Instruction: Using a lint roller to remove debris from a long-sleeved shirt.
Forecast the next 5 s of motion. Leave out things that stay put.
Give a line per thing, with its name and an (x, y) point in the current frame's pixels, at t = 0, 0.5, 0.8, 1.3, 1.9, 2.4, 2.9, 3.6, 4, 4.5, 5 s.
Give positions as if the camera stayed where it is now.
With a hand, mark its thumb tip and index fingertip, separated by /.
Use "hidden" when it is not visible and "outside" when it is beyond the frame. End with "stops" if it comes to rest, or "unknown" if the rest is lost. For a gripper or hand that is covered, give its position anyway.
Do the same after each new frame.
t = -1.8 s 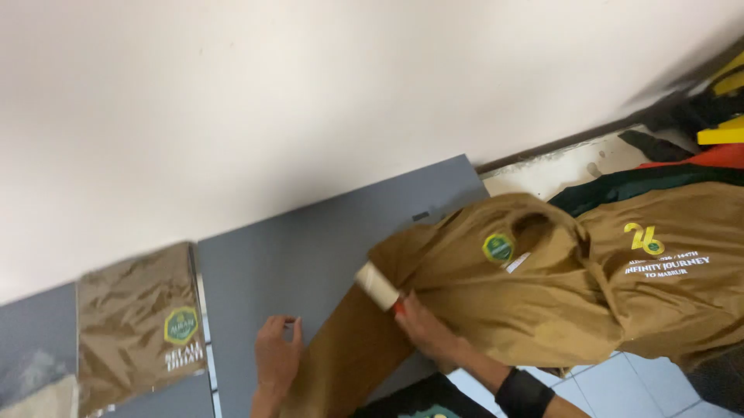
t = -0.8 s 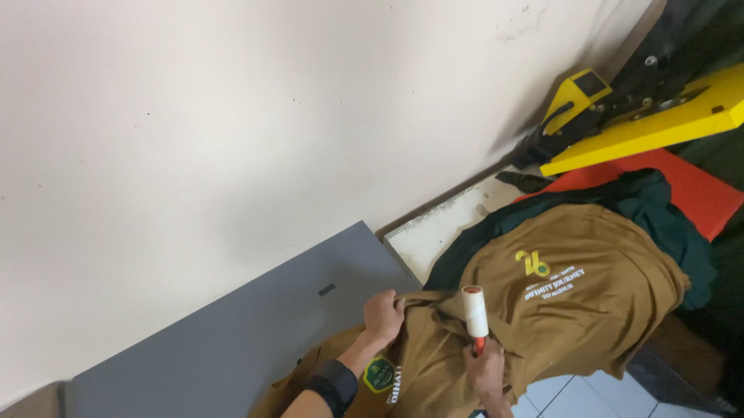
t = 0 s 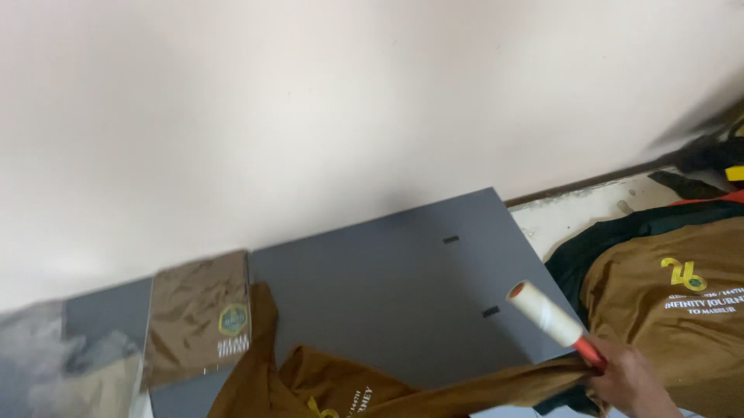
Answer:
lint roller with red handle: (555, 320) (723, 242) (542, 176) (491, 280) (463, 258) (458, 228) (390, 283) (463, 272) (496, 259) (441, 332) (520, 229)
brown long-sleeved shirt with green chest logo: (372, 397) (409, 417) (405, 316) (414, 334) (418, 335) (412, 320) (419, 304) stops
right hand: (585, 367)/(580, 349) (722, 299)/(721, 287) (544, 232)/(560, 228) (497, 304)/(509, 303) (475, 273)/(483, 271) (468, 249)/(477, 246) (413, 300)/(416, 294) (484, 299)/(486, 290) (508, 285)/(509, 278) (470, 333)/(477, 337) (524, 255)/(526, 255)

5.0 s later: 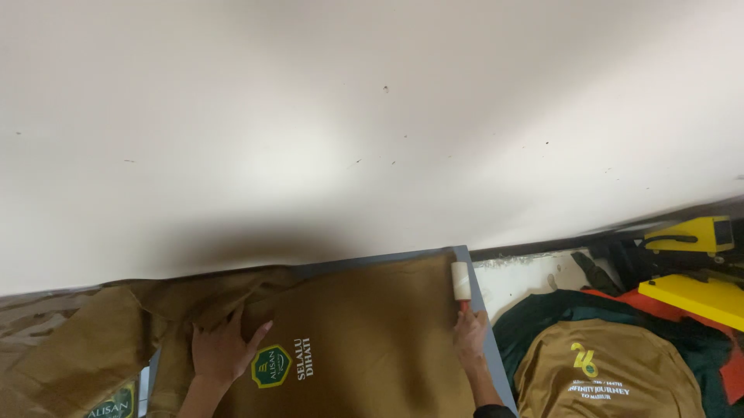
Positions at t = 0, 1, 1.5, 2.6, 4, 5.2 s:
lint roller with red handle: (462, 287) (335, 356) (463, 323) outside (406, 279) outside
brown long-sleeved shirt with green chest logo: (343, 352) (343, 352) (343, 352) (343, 352) (321, 370) (334, 360)
left hand: (268, 327)/(239, 299) (262, 354)/(248, 321) (225, 408)/(202, 377) outside (264, 326)/(250, 294) outside
right hand: (457, 315)/(458, 316) (366, 377)/(373, 378) (441, 355)/(449, 354) outside (421, 300)/(422, 282) outside

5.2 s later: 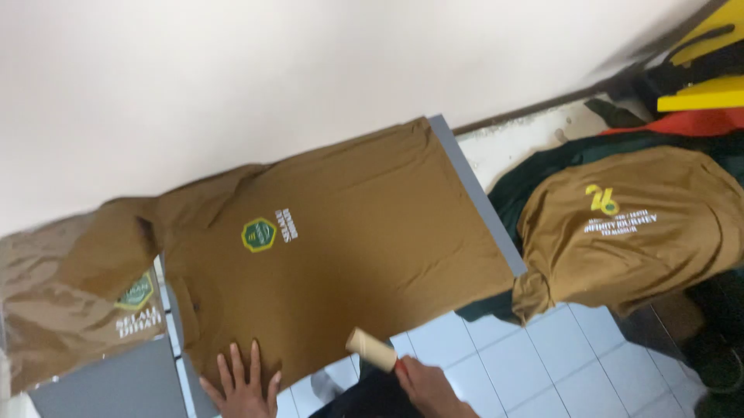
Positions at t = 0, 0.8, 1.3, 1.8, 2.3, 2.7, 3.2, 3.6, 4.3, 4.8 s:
lint roller with red handle: (377, 353) (359, 344) (522, 268) (517, 286) (441, 329) (526, 280) (308, 376) (317, 345) (250, 391) (276, 359)
left hand: (278, 369)/(255, 341) (280, 389)/(251, 356) unknown
right hand: (398, 367)/(403, 360) (389, 362)/(392, 353) (506, 300)/(511, 297) (517, 321)/(520, 314) (474, 351)/(472, 342) (515, 313)/(522, 307) (347, 385)/(348, 378) (324, 384)/(327, 381) (272, 417)/(277, 410) (282, 407)/(286, 404)

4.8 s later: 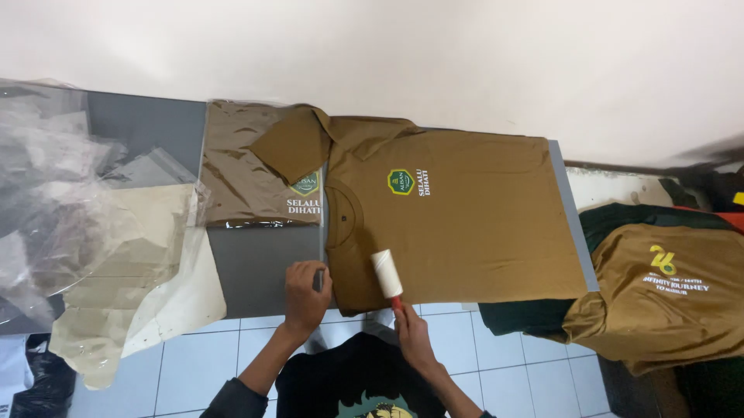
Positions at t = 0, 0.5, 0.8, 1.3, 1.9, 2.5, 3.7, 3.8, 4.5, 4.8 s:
lint roller with red handle: (388, 280) (436, 283) (572, 270) (500, 290) (453, 266) (423, 148) (369, 160) (370, 135) (355, 146) (359, 178)
brown long-sleeved shirt with green chest logo: (444, 215) (444, 215) (444, 215) (444, 215) (444, 215) (444, 215) (444, 215) (444, 215) (444, 215) (387, 188)
left hand: (329, 276)/(325, 275) (367, 282)/(360, 256) (381, 286)/(374, 258) (409, 282)/(387, 254) (383, 283)/(360, 261) (382, 277)/(355, 256) (348, 206)/(336, 179) (354, 215)/(338, 189) (338, 184)/(323, 166) (309, 165)/(294, 147)
right hand: (387, 318)/(386, 319) (449, 312)/(445, 311) (567, 294)/(564, 297) (524, 314)/(520, 308) (486, 279)/(485, 269) (439, 166)/(435, 160) (395, 172)/(391, 166) (392, 156)/(389, 149) (384, 165)/(379, 157) (385, 182)/(380, 173)

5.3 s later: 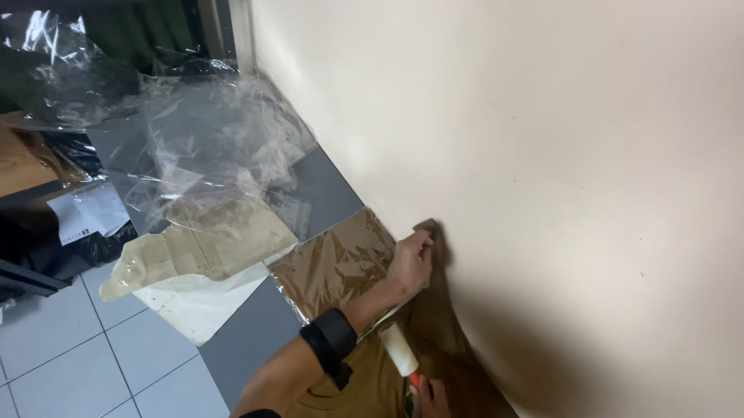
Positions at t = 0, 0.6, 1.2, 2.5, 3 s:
lint roller with red handle: (401, 354) (432, 342) outside (487, 389) (457, 328)
brown long-sleeved shirt with green chest logo: (407, 383) outside outside outside outside
left hand: (426, 247)/(427, 242) (430, 307)/(428, 299) (402, 363)/(413, 334) (331, 411)/(337, 367) (317, 412)/(322, 377)
right hand: (416, 386)/(424, 374) (438, 367)/(441, 352) outside outside/(482, 417) (461, 378)/(470, 348)

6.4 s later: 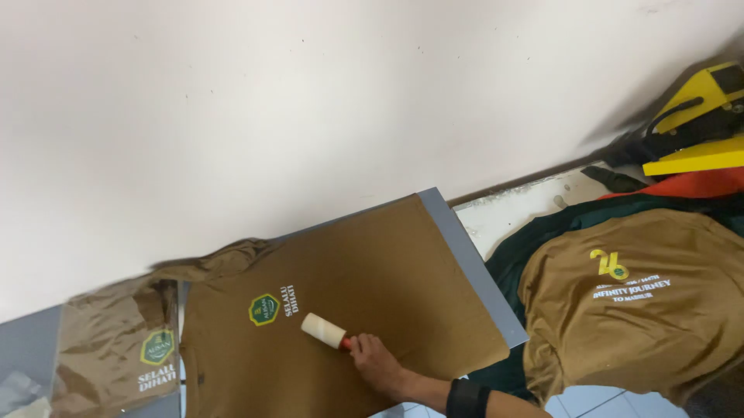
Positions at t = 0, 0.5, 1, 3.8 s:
lint roller with red handle: (328, 333) (379, 305) (503, 298) hidden
brown long-sleeved shirt with green chest logo: (337, 319) (337, 319) (337, 319) outside
right hand: (364, 340)/(362, 329) (401, 340)/(403, 332) (487, 327)/(489, 324) (566, 311)/(569, 293)

